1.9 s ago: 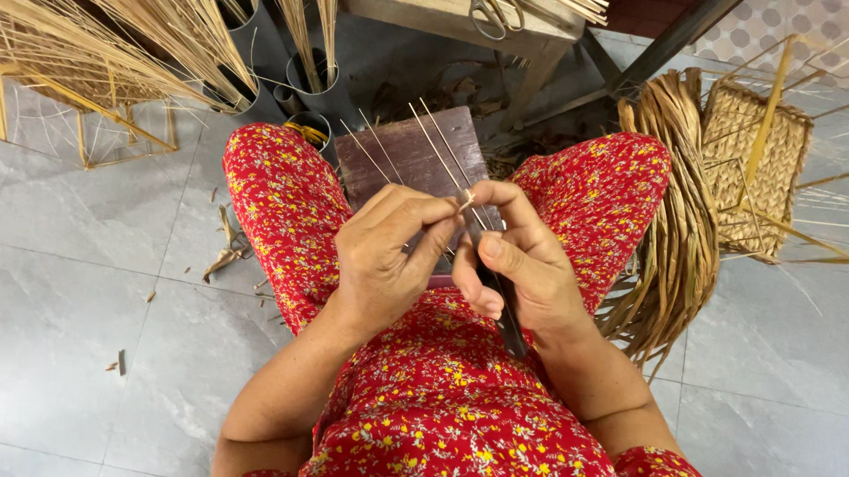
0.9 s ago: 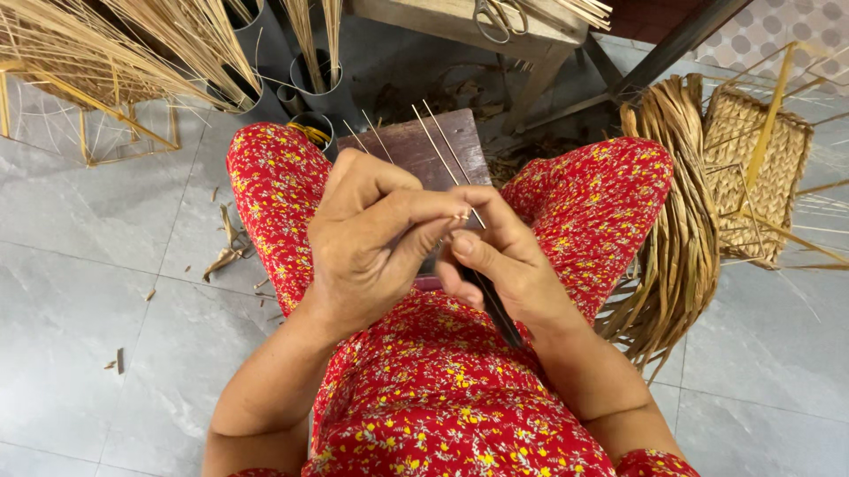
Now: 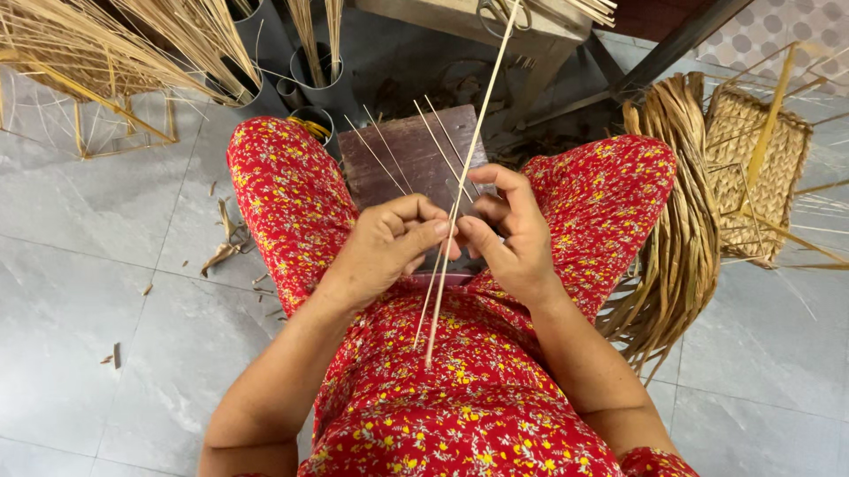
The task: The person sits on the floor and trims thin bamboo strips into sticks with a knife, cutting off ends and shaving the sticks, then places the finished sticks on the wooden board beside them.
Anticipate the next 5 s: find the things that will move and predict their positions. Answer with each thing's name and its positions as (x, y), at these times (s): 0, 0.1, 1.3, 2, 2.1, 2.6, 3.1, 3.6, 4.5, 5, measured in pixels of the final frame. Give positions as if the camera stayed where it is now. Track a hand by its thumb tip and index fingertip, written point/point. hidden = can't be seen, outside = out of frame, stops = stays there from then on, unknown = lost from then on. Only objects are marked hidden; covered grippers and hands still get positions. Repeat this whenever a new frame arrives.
black-handled knife: (474, 252) (472, 253) (509, 228) (541, 184) (556, 169) (470, 246) (455, 242) (464, 234) (481, 224) (477, 239)
long thin bamboo strip: (466, 172) (469, 173) (491, 203) (455, 243) (453, 237) (394, 141) (398, 158) (423, 139) (432, 128) (382, 146)
thin split bamboo stick: hidden hidden (459, 261) (441, 267) (439, 261) (388, 135) (391, 154) (375, 151) (396, 182) (399, 180)
left hand: (444, 222)/(449, 230) (443, 221)/(449, 234) (450, 278)/(464, 285) (429, 278)/(435, 291) (420, 281)/(426, 294) (394, 144)/(403, 146) (399, 145)/(402, 148) (378, 139)/(381, 132) (411, 183)/(389, 175) (384, 129)/(389, 124)
right hand: (465, 221)/(474, 179) (466, 223)/(467, 176) (498, 207)/(493, 183) (541, 153)/(539, 131) (569, 125)/(567, 104) (439, 192)/(429, 194) (423, 218)/(424, 226) (440, 202)/(439, 208) (457, 193)/(454, 200) (447, 212)/(446, 217)

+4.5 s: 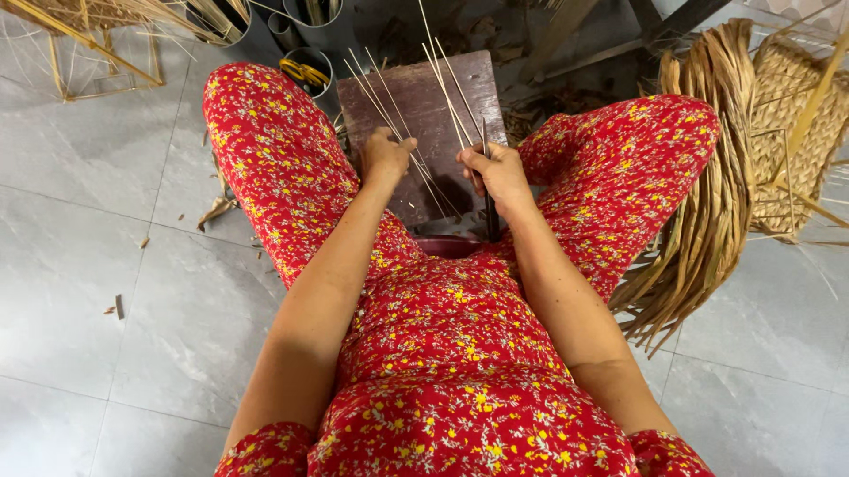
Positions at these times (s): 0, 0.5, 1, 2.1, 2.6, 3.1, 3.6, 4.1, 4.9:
black-handled knife: (488, 186) (484, 201) (553, 127) (484, 185) (498, 188) (517, 209) (526, 210) (451, 218) (502, 262)
long thin bamboo strip: (440, 77) (385, 96) (475, 49) hidden hidden hidden hidden hidden hidden
thin bamboo stick: (462, 126) (462, 126) (462, 126) (453, 117) (443, 121) (318, 83) (314, 147) (287, 149) (349, 202)
left hand: (416, 138)/(392, 128) (387, 76)/(393, 70) (316, 8)/outside (366, 45)/(371, 35) (426, 76)/(431, 63) (267, 36)/(274, 13) (466, 205)/(489, 178) (384, 189)/(421, 160) (463, 213)/(465, 195)
right hand: (465, 151)/(461, 159) (453, 171)/(452, 176) (522, 103)/(520, 110) (469, 165)/(479, 160) (463, 164)/(462, 164) (485, 214)/(484, 211) (489, 204)/(486, 205) (456, 208)/(440, 191) (524, 261)/(488, 192)

